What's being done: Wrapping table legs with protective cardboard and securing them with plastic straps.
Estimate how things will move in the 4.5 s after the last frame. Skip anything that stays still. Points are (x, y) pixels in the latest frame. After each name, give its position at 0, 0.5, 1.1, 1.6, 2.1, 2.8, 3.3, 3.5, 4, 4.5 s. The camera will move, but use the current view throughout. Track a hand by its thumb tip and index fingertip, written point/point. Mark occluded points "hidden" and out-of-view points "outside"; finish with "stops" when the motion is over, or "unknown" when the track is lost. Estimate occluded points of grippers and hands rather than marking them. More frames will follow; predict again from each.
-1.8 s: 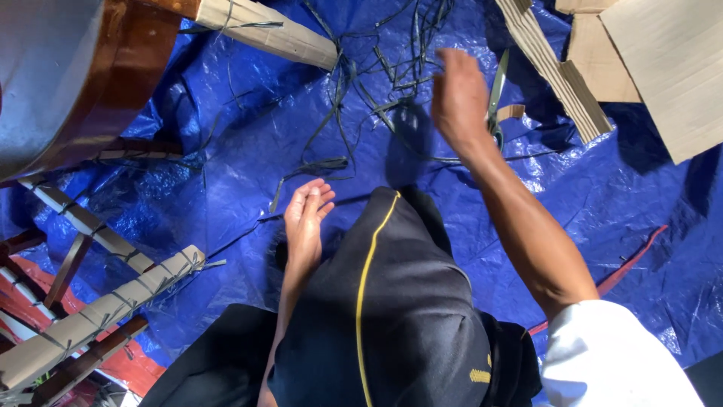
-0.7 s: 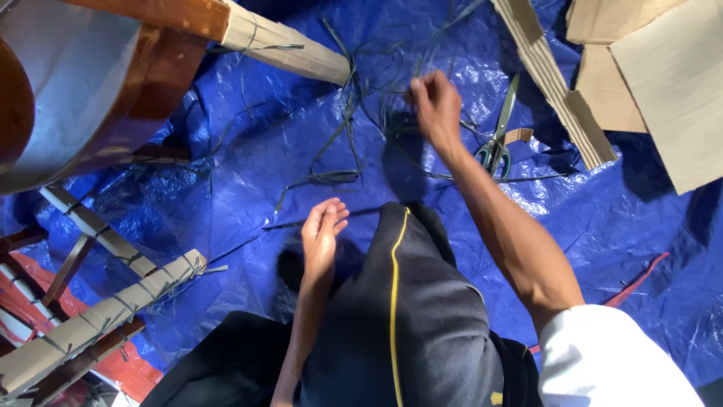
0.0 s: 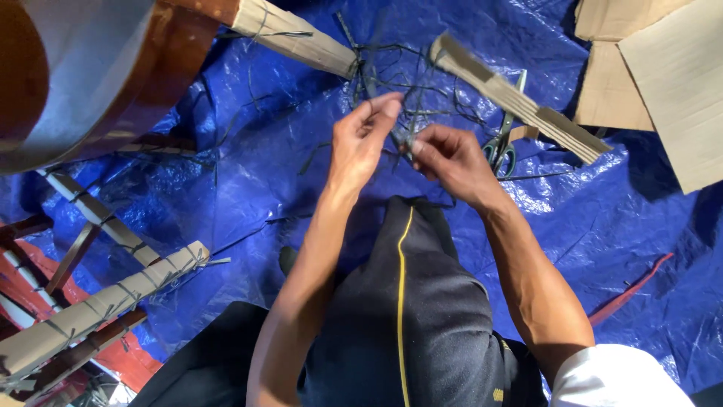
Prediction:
dark plastic strap: (402, 127) (319, 127) outside (298, 59) (280, 66) (306, 93) (306, 103) (300, 106) (281, 97) (294, 78)
left hand: (384, 110)/(391, 101) (284, 106)/(297, 97) (279, 85)/(280, 79) (277, 63)/(268, 62) (278, 84)/(284, 89) (310, 119)/(313, 115) (317, 121)/(318, 123) (315, 118)/(316, 124) (263, 92)/(265, 74) (291, 78)/(289, 75)
right hand: (417, 141)/(413, 149) (501, 102)/(512, 92) (400, 23)/(390, 34) (310, 41)/(301, 21) (324, 80)/(318, 58) (315, 95)/(307, 81) (318, 110)/(290, 84) (315, 106)/(288, 82) (315, 102)/(287, 84) (309, 82)/(301, 75)

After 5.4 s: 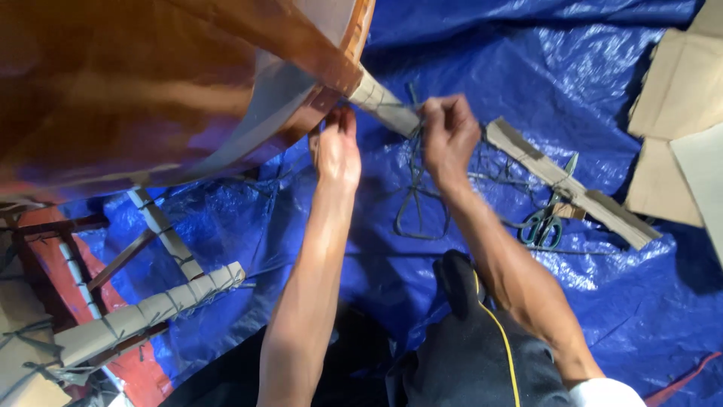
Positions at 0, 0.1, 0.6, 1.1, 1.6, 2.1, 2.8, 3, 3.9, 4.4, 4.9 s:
dark plastic strap: (398, 107) (395, 111) (369, 109) (376, 112) (369, 123) (373, 120) (374, 116) (373, 116) (385, 101) stops
left hand: (333, 116)/(327, 108) (334, 113)/(328, 105) (330, 114)/(329, 107) (365, 113)/(358, 120) (361, 114)/(368, 122) (362, 118)/(367, 122) (366, 123)/(360, 115) (366, 122)/(362, 118) (374, 216)/(369, 207) (362, 230)/(357, 221) (382, 229)/(378, 220)
right hand: (429, 102)/(424, 112) (432, 99)/(428, 110) (374, 119)/(387, 105) (386, 117)/(381, 127) (372, 140)/(364, 148) (376, 121)/(371, 128) (379, 116)/(373, 124) (378, 117)/(370, 124) (443, 139)/(448, 131) (479, 112)/(480, 115) (445, 170)/(453, 165)

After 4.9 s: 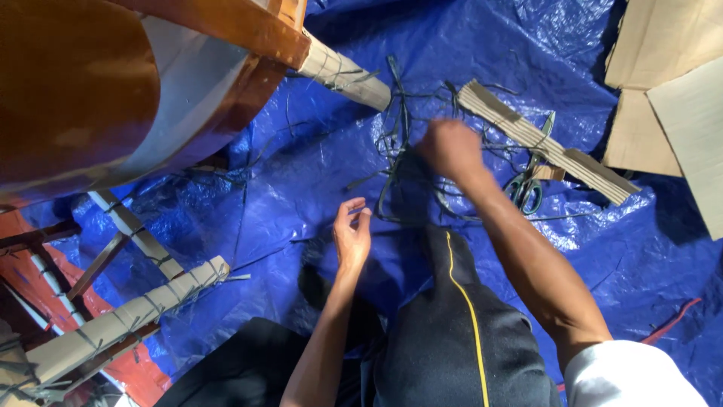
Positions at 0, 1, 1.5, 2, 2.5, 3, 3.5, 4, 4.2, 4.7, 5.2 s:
tangled bunch of dark plastic straps: (401, 153) (522, 121) (618, 132) (535, 163) stops
dark plastic strap: hidden (387, 159) (390, 142) (404, 117) (407, 110) (351, 78) (354, 85) (344, 89) (341, 87) (340, 84) (346, 75)
left hand: (366, 211)/(361, 202) (367, 213)/(363, 203) (410, 168)/(396, 150) (369, 125)/(393, 102) (384, 130)/(393, 112) (320, 77)/(321, 41) (319, 99)/(314, 93) (337, 85)/(325, 88) (329, 87)/(322, 88) (320, 84)/(316, 86) (318, 83)/(315, 86)
right hand: (426, 143)/(434, 138) (565, 119)/(566, 129) (645, 174)/(684, 165) (508, 144)/(503, 129) (423, 112)/(419, 122) (362, 55)/(360, 54) (368, 80)/(376, 75) (347, 95)/(358, 87) (348, 91)/(355, 85) (354, 86)/(360, 86) (368, 60)/(376, 73)

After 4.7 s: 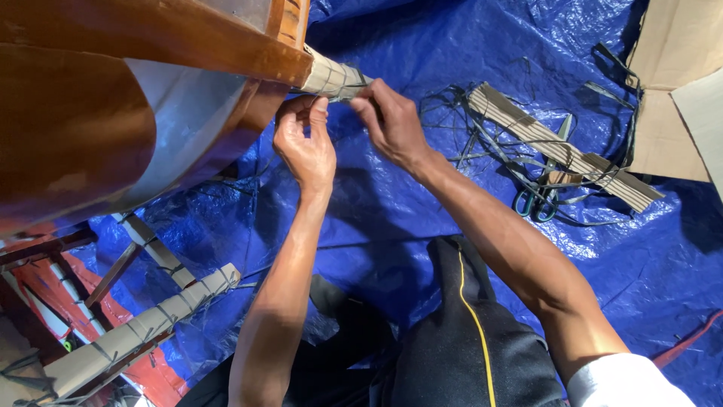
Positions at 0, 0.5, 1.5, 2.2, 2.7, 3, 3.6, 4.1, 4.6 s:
dark plastic strap: (341, 96) (348, 86) (358, 115) (340, 120) (348, 143) (350, 144) (352, 138) (350, 133) (352, 128)
left hand: (320, 97)/(317, 98) (319, 96)/(316, 99) (333, 141)/(338, 140) (326, 166)/(329, 164) (357, 185)/(358, 184) (361, 175)/(361, 174) (339, 129)/(341, 128) (335, 127)/(342, 128) (341, 125)/(351, 135)
right hand: (356, 98)/(363, 98) (370, 71)/(379, 83) (381, 123)/(387, 116) (371, 146)/(358, 134) (358, 145)/(349, 134) (361, 157)/(339, 141) (363, 147)/(350, 131) (356, 137)/(355, 133) (358, 140)/(360, 135)

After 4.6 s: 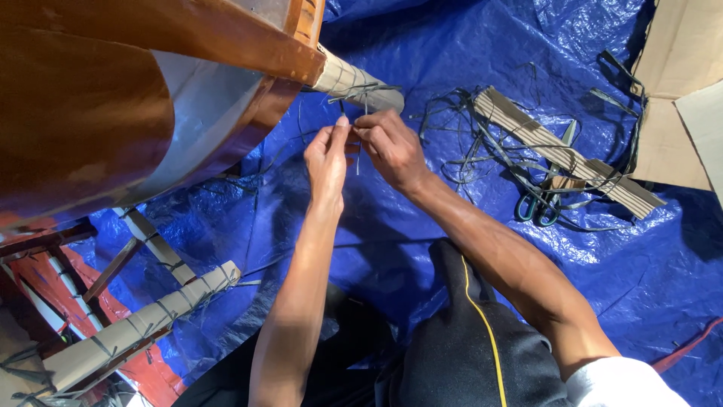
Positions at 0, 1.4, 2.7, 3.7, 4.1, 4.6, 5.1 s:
dark plastic strap: (355, 124) (372, 109) (370, 112) (378, 98) (379, 103) stops
left hand: (343, 121)/(353, 131) (335, 106)/(335, 98) (345, 104)/(339, 94) (335, 108)/(332, 105) (342, 111)/(339, 107) (333, 94)/(332, 85) (321, 122)/(320, 118)
right hand: (360, 136)/(363, 131) (404, 99)/(404, 104) (395, 108)/(396, 113) (418, 87)/(416, 96) (419, 97)/(418, 106) (403, 107)/(402, 113) (405, 102)/(403, 110)

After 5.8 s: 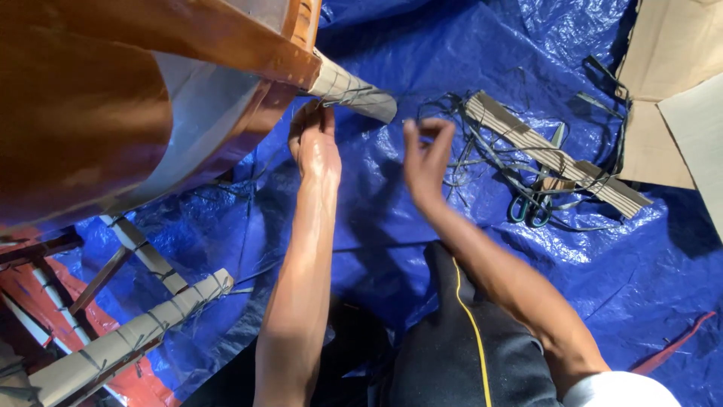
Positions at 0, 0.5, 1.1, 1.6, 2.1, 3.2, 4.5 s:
dark plastic strap: (356, 102) (357, 100) (357, 102) (356, 102) (353, 121) (354, 110) (344, 94)
left hand: (315, 109)/(311, 103) (324, 108)/(323, 102) (343, 112)/(330, 104) (345, 111)/(341, 109) (345, 113)/(348, 113) (347, 116)/(342, 111) (363, 233)/(354, 222)
right hand: (406, 126)/(417, 125) (368, 112)/(376, 96) (367, 114)/(372, 107) (371, 104)/(377, 103) (359, 134)/(353, 139) (360, 110)/(354, 114) (534, 158)/(546, 140)

